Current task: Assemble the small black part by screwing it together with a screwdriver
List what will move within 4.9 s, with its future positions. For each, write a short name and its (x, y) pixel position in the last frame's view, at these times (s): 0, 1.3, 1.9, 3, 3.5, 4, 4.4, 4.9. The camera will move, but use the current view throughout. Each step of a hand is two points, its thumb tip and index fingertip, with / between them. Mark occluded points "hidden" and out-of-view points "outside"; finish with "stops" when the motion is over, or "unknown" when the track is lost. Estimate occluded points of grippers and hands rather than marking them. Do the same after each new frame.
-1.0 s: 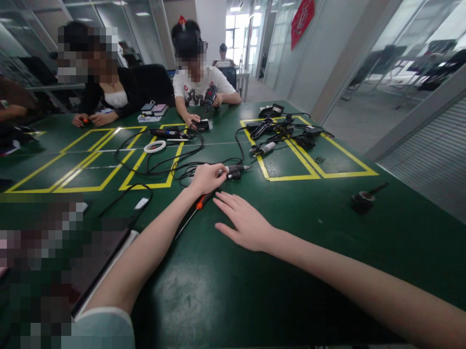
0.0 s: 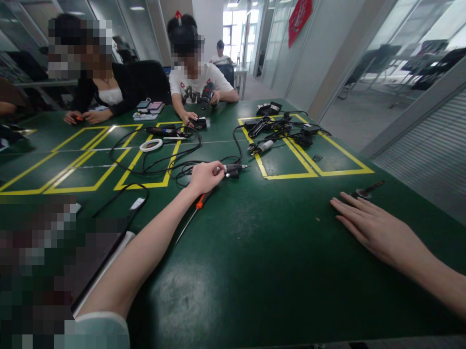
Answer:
small black part: (362, 195) (362, 195) hidden hidden hidden (374, 192) stops
left hand: (222, 171)/(222, 172) (227, 174)/(228, 175) stops
right hand: (336, 220)/(322, 205) (335, 208)/(330, 208) unknown

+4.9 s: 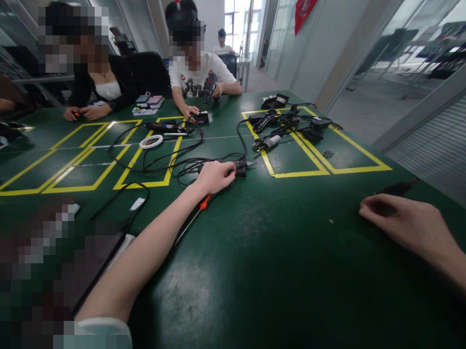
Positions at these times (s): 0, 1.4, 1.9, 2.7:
small black part: (395, 190) (395, 190) (385, 192) (385, 192)
right hand: (353, 207)/(358, 209) (402, 192)/(403, 189) (389, 193)/(388, 193) (391, 197)/(388, 195)

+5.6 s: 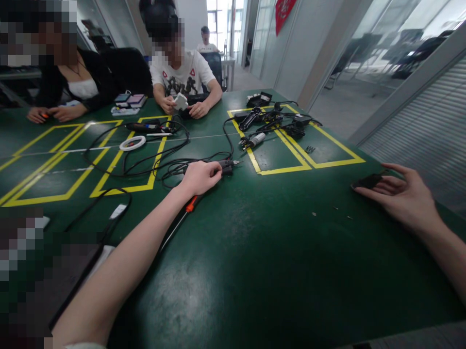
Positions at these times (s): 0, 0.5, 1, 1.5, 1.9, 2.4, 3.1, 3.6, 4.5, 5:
tiny screw: (336, 207) (340, 204) (343, 201) (361, 196) (378, 188) (373, 183) (368, 183) (368, 184) hidden hidden

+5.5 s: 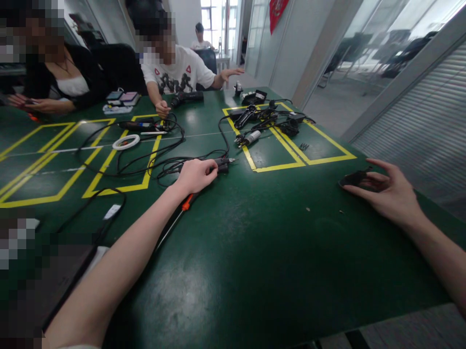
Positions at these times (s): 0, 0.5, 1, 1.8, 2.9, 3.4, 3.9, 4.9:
tiny screw: (341, 211) (341, 211) (344, 202) (356, 193) (358, 181) (355, 181) (355, 182) hidden
right hand: (339, 186)/(355, 164) (345, 215)/(336, 209) (343, 204)/(340, 204) (357, 196)/(360, 192) (361, 182)/(360, 182) (357, 182)/(356, 183) (356, 183)/(353, 184) (357, 184)/(352, 183)

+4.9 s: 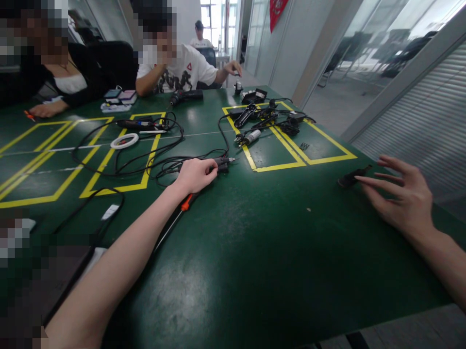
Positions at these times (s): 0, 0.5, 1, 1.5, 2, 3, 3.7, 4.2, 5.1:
small black part: (350, 179) (352, 177) (357, 180) (345, 232) (242, 208) (228, 203) (227, 212) stops
orange and black screwdriver: (185, 207) (185, 207) (185, 207) (210, 206) (255, 205) (279, 145) (249, 168) (239, 180) (239, 180)
left hand: (215, 170)/(215, 171) (216, 170)/(216, 172) (208, 194)/(197, 185) (232, 200)/(236, 190) (271, 184)/(261, 156) (241, 215)/(241, 192) (234, 224)/(234, 209) (234, 222)/(236, 215) (232, 223)/(229, 208)
right hand: (357, 184)/(352, 183) (344, 185)/(365, 154) (349, 186)/(350, 181) (333, 238)/(325, 224) (230, 222)/(228, 211) (279, 140)/(254, 161) (241, 178)/(235, 174) (234, 194)/(233, 194) (237, 192)/(224, 167)

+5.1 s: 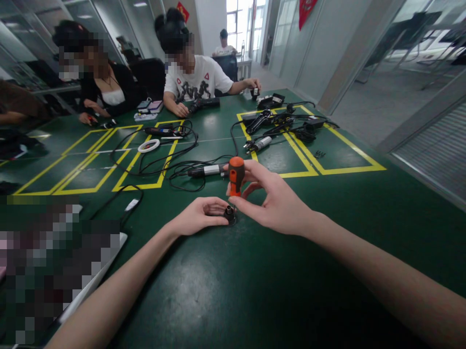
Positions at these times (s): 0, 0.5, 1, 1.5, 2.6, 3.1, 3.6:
small black part: (230, 214) (230, 213) (230, 214) (227, 209) (233, 195) (229, 198) (227, 200)
orange and black screwdriver: (235, 187) (239, 187) (239, 188) (240, 191) (236, 173) stops
left hand: (231, 226)/(232, 212) (228, 223)/(231, 211) (229, 223)/(232, 214) (236, 220)/(239, 210) (242, 209)/(243, 198) (241, 211)/(237, 200) (240, 212)/(237, 195)
right hand: (232, 198)/(221, 174) (234, 195)/(221, 173) (234, 193)/(221, 175) (235, 186)/(233, 170) (234, 151)/(219, 146) (233, 158)/(215, 156) (225, 166)/(213, 161)

